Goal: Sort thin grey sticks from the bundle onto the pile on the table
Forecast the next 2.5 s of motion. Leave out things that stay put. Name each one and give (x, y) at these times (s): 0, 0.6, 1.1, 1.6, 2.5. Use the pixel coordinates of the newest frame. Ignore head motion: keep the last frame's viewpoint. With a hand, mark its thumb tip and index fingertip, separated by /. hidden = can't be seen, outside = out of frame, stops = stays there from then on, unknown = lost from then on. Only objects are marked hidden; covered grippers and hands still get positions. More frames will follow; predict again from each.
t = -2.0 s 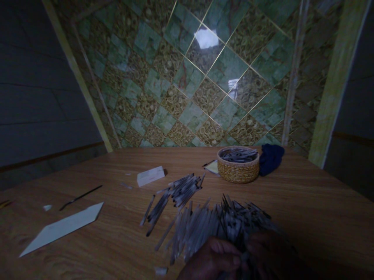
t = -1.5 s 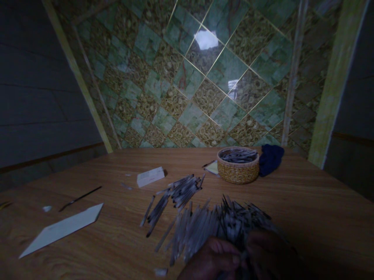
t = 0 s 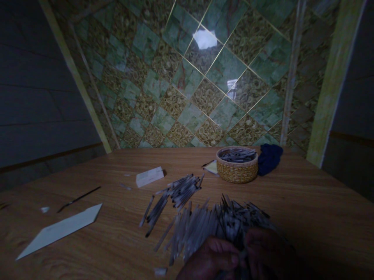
thin grey pen-like stick: (237, 260) (230, 262) (226, 263) (196, 220) hidden
left hand: (239, 261)/(243, 268) (235, 252)/(242, 264) (233, 256)/(240, 265) (204, 214)/(204, 219) (201, 216)/(199, 214)
right hand: (246, 250)/(249, 259) (251, 246)/(248, 247) (255, 242)/(254, 242) (265, 214)/(265, 219) (266, 223)/(261, 225)

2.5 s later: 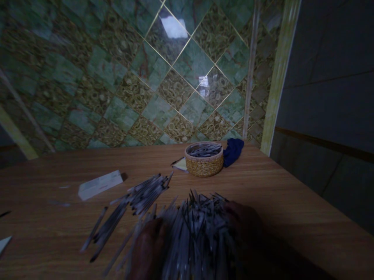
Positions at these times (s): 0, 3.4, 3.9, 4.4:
thin grey pen-like stick: hidden (188, 211) (198, 217) (205, 233)
left hand: (164, 224)/(163, 221) (177, 202)/(170, 202) (196, 198)/(194, 200) (201, 230)/(204, 230)

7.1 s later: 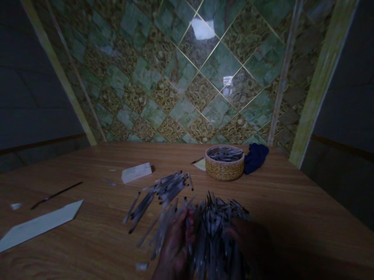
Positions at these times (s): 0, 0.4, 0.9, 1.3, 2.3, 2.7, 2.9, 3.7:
thin grey pen-like stick: (170, 224) (205, 242) (211, 249) (214, 248) (217, 248) (216, 247) (217, 247) (174, 215)
right hand: (229, 228)/(233, 232) (227, 212)/(232, 225) (221, 224)/(226, 237) (223, 227)/(228, 238) (224, 233)/(226, 235) (227, 231)/(225, 234) (225, 233)/(225, 238) (252, 208)/(252, 211)

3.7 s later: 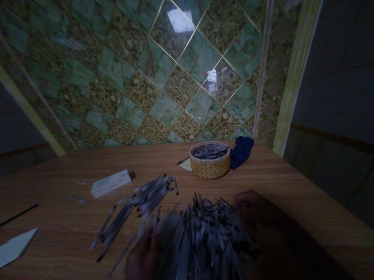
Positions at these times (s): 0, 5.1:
thin grey pen-like stick: (176, 185) (54, 265)
left hand: (158, 231)/(157, 228) (50, 239)/(38, 257)

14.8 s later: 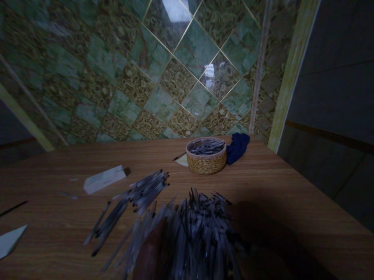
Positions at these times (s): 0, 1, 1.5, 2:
left hand: (166, 232)/(168, 218) (159, 235)/(161, 222) (158, 196)/(155, 195) unknown
right hand: (236, 222)/(232, 224) (229, 236)/(223, 236) unknown

